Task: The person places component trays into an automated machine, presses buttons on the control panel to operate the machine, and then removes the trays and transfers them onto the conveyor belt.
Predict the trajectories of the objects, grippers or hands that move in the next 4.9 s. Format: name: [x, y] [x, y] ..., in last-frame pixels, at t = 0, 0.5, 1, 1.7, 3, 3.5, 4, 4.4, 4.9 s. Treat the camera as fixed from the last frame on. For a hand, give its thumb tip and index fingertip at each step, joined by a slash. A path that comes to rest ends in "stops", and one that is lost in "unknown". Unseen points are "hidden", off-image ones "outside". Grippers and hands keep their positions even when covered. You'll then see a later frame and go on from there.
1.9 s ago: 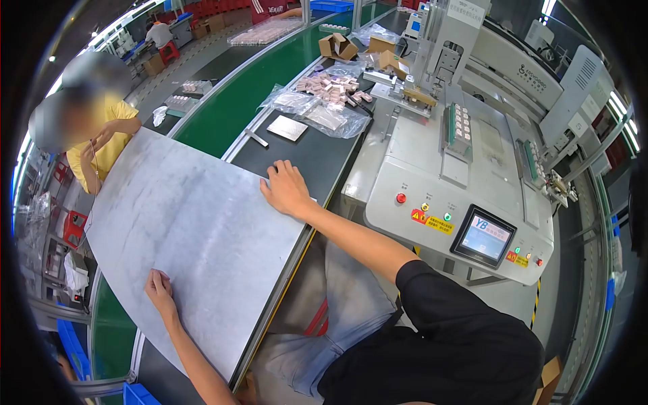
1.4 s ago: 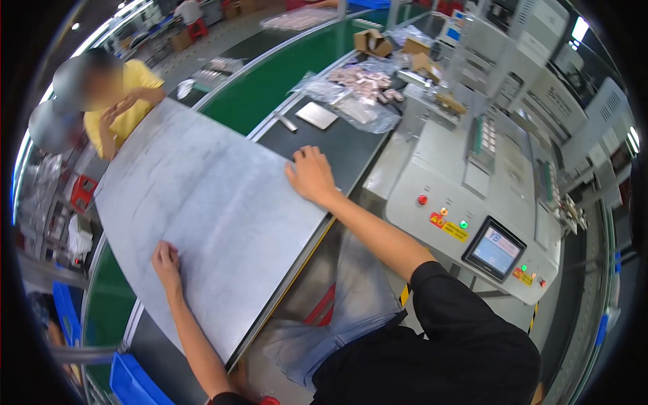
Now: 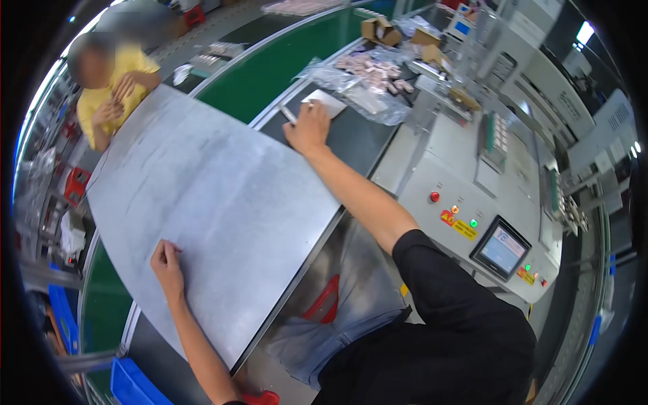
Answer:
right hand: [288, 124]/[303, 107] [281, 122]/[304, 97] [282, 121]/[304, 96] [287, 119]/[301, 105] [286, 123]/[292, 118] [286, 120]/[290, 117] [281, 123]/[287, 122] [285, 112]/[290, 105] [285, 120]/[291, 119]

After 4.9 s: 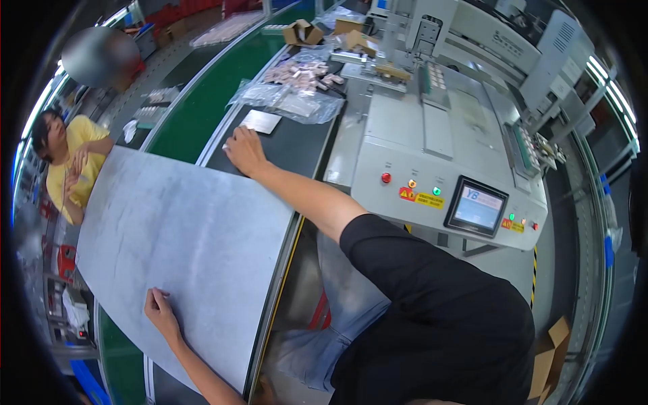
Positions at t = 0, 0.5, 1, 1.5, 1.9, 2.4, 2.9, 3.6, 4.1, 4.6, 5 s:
green component tray with pale parts: [525, 146] [525, 146] [525, 146] [525, 146] [527, 149] [525, 146] [330, 173] [112, 369] [112, 337] [111, 345] [111, 364]
left hand: [154, 288]/[166, 298] [152, 287]/[162, 295] [151, 286]/[161, 294] [151, 285]/[160, 292] [152, 287]/[162, 293] [152, 286]/[163, 293] [237, 276]/[230, 252] [116, 348]/[119, 354] [118, 328]/[116, 341] [117, 333]/[113, 351] [123, 301]/[122, 301]
right hand: [225, 149]/[230, 146] [251, 161]/[256, 152] [336, 199]/[332, 201] [533, 164]/[552, 168] [518, 161]/[539, 164] [519, 162]/[525, 170] [350, 214]/[355, 193] [212, 249]/[206, 229] [224, 241]/[217, 221] [223, 242]/[215, 226] [221, 245]/[221, 244]

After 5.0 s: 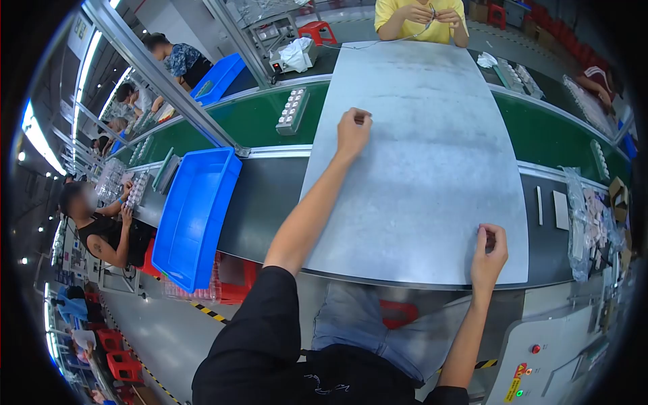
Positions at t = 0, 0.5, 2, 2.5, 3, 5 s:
left hand: [367, 116]/[365, 115] [381, 128]/[383, 126] [380, 124]/[383, 124] [379, 124]/[382, 124] [255, 221]/[272, 189] outside

